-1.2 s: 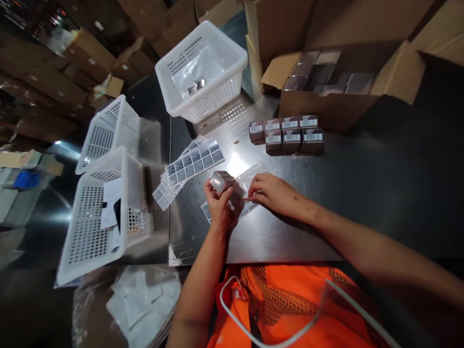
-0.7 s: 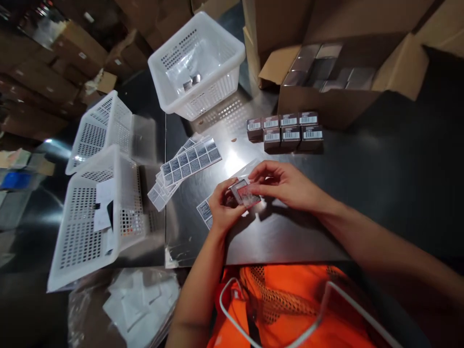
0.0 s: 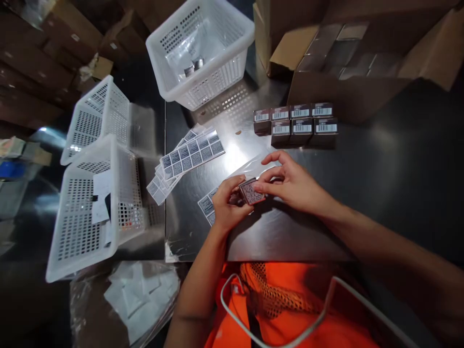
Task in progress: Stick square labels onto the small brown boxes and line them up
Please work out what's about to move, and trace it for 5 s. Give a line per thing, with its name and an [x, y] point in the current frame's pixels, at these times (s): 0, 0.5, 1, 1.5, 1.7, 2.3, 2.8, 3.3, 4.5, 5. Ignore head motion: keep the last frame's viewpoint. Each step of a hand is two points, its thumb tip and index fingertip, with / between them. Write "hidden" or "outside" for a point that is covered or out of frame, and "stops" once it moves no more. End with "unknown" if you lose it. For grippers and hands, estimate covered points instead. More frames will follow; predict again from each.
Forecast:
small brown box: [251, 191] [250, 189] [248, 186] [256, 190] [387, 91] [385, 29] hidden hidden hidden hidden
small brown box: [262, 121] [262, 121] [262, 121] [262, 121] [262, 121] [262, 121] [262, 121] [262, 121] hidden [241, 170]
label backing sheet: [221, 196] [221, 196] [221, 196] [221, 196] [221, 196] [221, 196] [221, 196] [235, 191] hidden [217, 228]
left hand: [256, 199]/[245, 179] [254, 198]/[245, 179] [255, 200]/[245, 170] [249, 200]/[241, 175] [249, 202]/[240, 177] [252, 195]/[248, 181] [217, 181]/[216, 172] [214, 179]/[215, 170] unknown

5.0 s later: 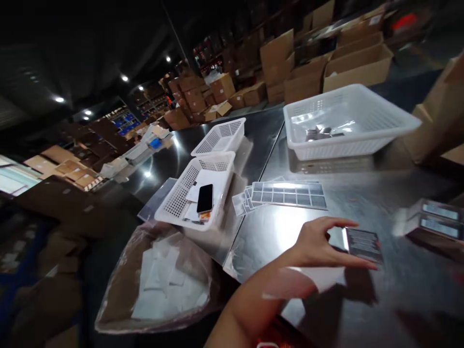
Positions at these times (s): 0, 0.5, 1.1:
small brown box: [349, 242] [368, 259] [370, 273]
label backing sheet: [304, 281] [284, 284] [299, 335]
left hand: [385, 270]/[362, 226] [391, 288]/[368, 242] [390, 288]/[380, 255]

